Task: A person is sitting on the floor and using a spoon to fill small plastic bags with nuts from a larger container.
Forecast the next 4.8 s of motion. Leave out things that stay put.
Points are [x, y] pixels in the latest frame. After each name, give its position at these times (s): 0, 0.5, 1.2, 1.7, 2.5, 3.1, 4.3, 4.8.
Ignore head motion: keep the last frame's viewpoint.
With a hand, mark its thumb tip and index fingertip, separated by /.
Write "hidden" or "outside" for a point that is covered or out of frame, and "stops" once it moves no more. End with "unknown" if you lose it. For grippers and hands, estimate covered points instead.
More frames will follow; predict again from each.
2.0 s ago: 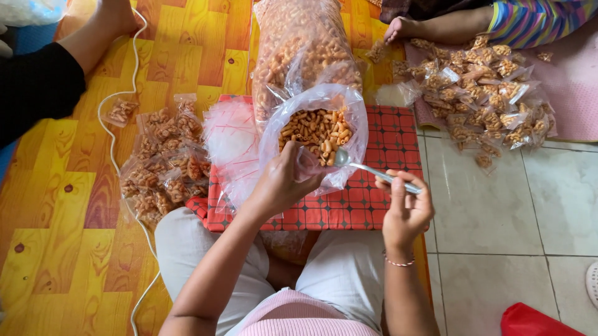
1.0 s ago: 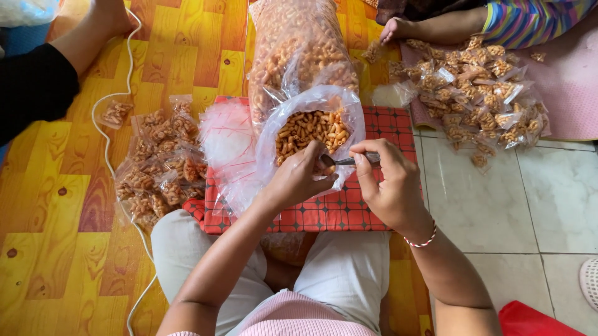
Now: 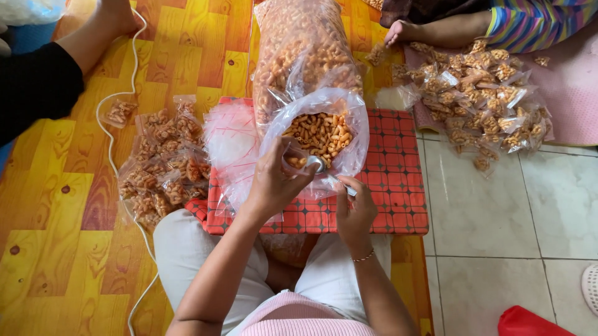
metal spoon: [332, 177] [328, 176] [371, 179] [364, 181] [329, 178] [354, 189] [337, 175] [366, 192]
small clear zip bag: [296, 161] [275, 157] [314, 173] [285, 172] [272, 177] [316, 169] [275, 165] [320, 176]
left hand: [316, 164]/[300, 146] [296, 158]/[278, 141] [324, 180]/[311, 157] [308, 176]/[295, 163] [294, 180]/[280, 167] [326, 167]/[315, 153] [300, 167]/[285, 155] [328, 182]/[321, 162]
right hand: [340, 182]/[341, 178] [343, 188]/[344, 182] [398, 184]/[400, 176] [379, 192]/[381, 190] [346, 192]/[348, 185] [372, 205]/[374, 195] [362, 189]/[361, 181] [378, 210]/[386, 198]

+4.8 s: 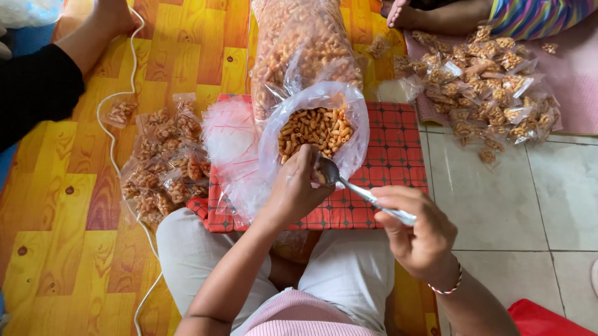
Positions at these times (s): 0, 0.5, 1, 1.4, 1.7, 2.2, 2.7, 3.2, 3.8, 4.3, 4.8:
metal spoon: [362, 192] [335, 194] [335, 179] [321, 172] [320, 167] [345, 173] [331, 197] [327, 184] [317, 177] stops
small clear zip bag: [317, 175] [313, 177] [264, 165] [262, 168] [264, 169] [274, 174] [304, 177] [299, 168] [299, 207] [306, 206] [297, 212]
left hand: [325, 182]/[317, 162] [320, 178]/[313, 162] [285, 166]/[270, 154] [284, 169]/[267, 156] [285, 171]/[269, 157] [297, 178]/[279, 160] [319, 184]/[299, 156] [306, 186]/[291, 142] [304, 195]/[304, 199] [308, 225]/[305, 196] [295, 195]/[298, 196]
right hand: [375, 211]/[383, 198] [348, 235]/[350, 230] [342, 185]/[345, 185] [333, 182]/[331, 179] [331, 179]/[330, 174] [370, 188]/[368, 182] [349, 241]/[351, 233] [324, 199]/[335, 188] [308, 199]/[310, 193] [330, 194]/[325, 195] [317, 198]/[316, 198]

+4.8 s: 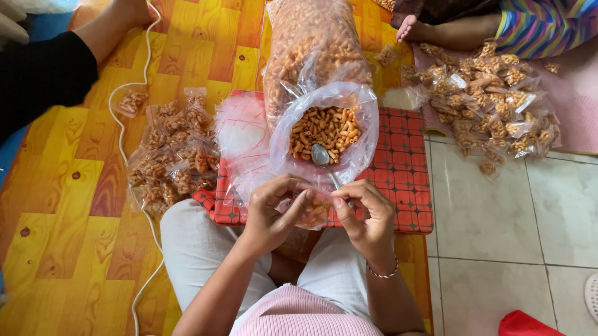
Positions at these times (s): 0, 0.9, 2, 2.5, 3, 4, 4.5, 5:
small clear zip bag: [313, 208] [310, 221] [311, 233] [308, 249] [276, 266] hidden hidden hidden
small clear zip bag: hidden hidden hidden hidden hidden hidden [246, 186] [298, 216]
left hand: [313, 192]/[315, 192] [317, 223]/[315, 215] [321, 233]/[320, 229] [301, 263]/[301, 249] [264, 265]/[260, 262] [210, 154]/[205, 166] [248, 179]/[245, 173] [298, 216]/[285, 201]
right hand: [334, 196]/[331, 196] [324, 222]/[327, 211] [322, 229]/[324, 226] [323, 249]/[331, 250] [298, 268]/[306, 269] [310, 244]/[309, 240] [312, 242]/[310, 235] [305, 218]/[303, 206]

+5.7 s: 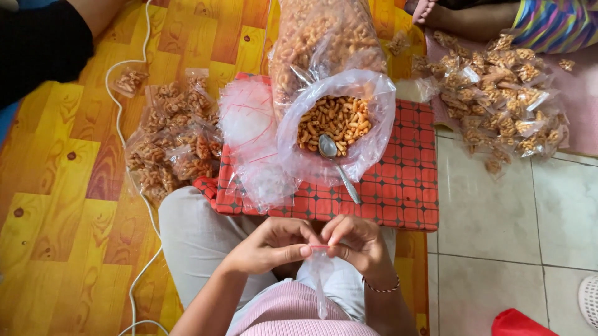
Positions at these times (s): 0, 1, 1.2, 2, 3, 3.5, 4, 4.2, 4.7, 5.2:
metal spoon: [340, 169] [340, 169] [340, 169] [340, 169] hidden hidden [315, 116] [338, 132] [341, 172] [334, 168]
small clear zip bag: [320, 272] [318, 256] [320, 245] [311, 229] [282, 203] [282, 202] [281, 200] [279, 199] [278, 199] [274, 197]
left hand: [309, 252]/[315, 250] [316, 279]/[329, 244] [318, 267]/[327, 248] [320, 252]/[308, 223] [297, 221]/[290, 189] [296, 221]/[288, 189] [294, 221]/[289, 188] [294, 219]/[286, 185] [297, 215]/[288, 185] [293, 211]/[281, 181]
right hand: [327, 253]/[334, 246] [330, 273]/[331, 270] [341, 254]/[341, 249] [378, 215]/[381, 195] [322, 108]/[320, 118] [324, 145]/[321, 112] [321, 147]/[317, 120] [346, 162]/[342, 138] [353, 183]/[355, 178] [351, 179]/[347, 173]

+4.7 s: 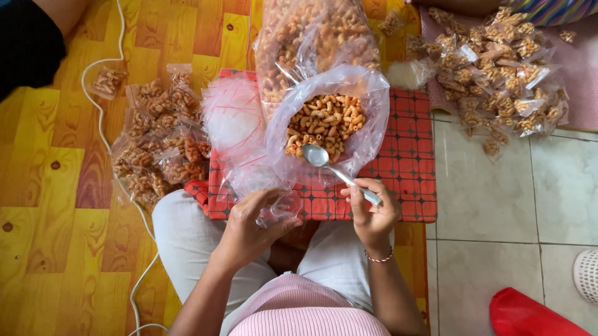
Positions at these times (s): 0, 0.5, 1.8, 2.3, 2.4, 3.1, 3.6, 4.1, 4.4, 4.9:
metal spoon: [342, 175] [334, 170] [357, 190] [377, 192] [363, 184] [353, 176] [397, 171] [385, 180] [398, 195] [346, 168]
small clear zip bag: [278, 208] [274, 207] [319, 178] [287, 188] [278, 189] [283, 190] [310, 172] [326, 171] [315, 168] [276, 190]
left hand: [299, 223]/[288, 193] [295, 220]/[280, 189] [337, 186]/[327, 146] [305, 192]/[293, 160] [294, 193]/[281, 164] [303, 198]/[289, 166] [326, 184]/[312, 147] [342, 181]/[333, 141] [330, 180]/[318, 147] [303, 199]/[281, 161]
right hand: [354, 186]/[357, 180] [352, 180]/[348, 174] [364, 187]/[356, 183] [393, 191]/[393, 191] [375, 185]/[374, 185] [375, 185]/[370, 178] [435, 180]/[428, 173] [413, 181]/[404, 180] [416, 208]/[414, 203] [353, 171]/[351, 170]

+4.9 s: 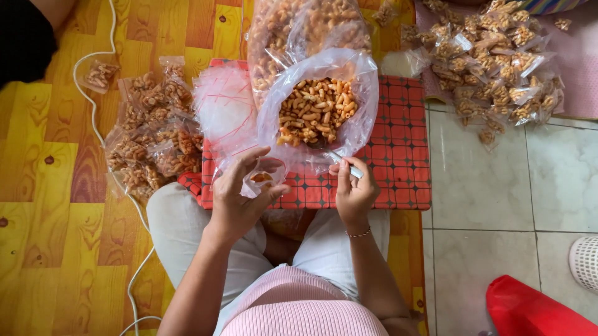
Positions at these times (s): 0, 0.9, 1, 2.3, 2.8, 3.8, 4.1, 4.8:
metal spoon: [335, 156] [379, 155] [387, 158] [342, 159] [371, 158] [368, 156] [393, 165] [343, 161]
small clear zip bag: [263, 177] [292, 170] [294, 167] [271, 178] [291, 174] [325, 167] [312, 159] [268, 170]
left hand: [292, 187]/[269, 148] [312, 183]/[297, 146] [312, 181]/[298, 144] [279, 190]/[273, 146] [306, 189]/[298, 148] [335, 182]/[340, 139] [325, 172]/[322, 133] [288, 175]/[272, 140]
right hand: [344, 160]/[342, 159] [412, 163]/[407, 157] [428, 163]/[421, 158] [356, 163]/[353, 159] [394, 160]/[390, 157] [383, 144]/[379, 146] [411, 166]/[414, 160] [361, 166]/[358, 162]

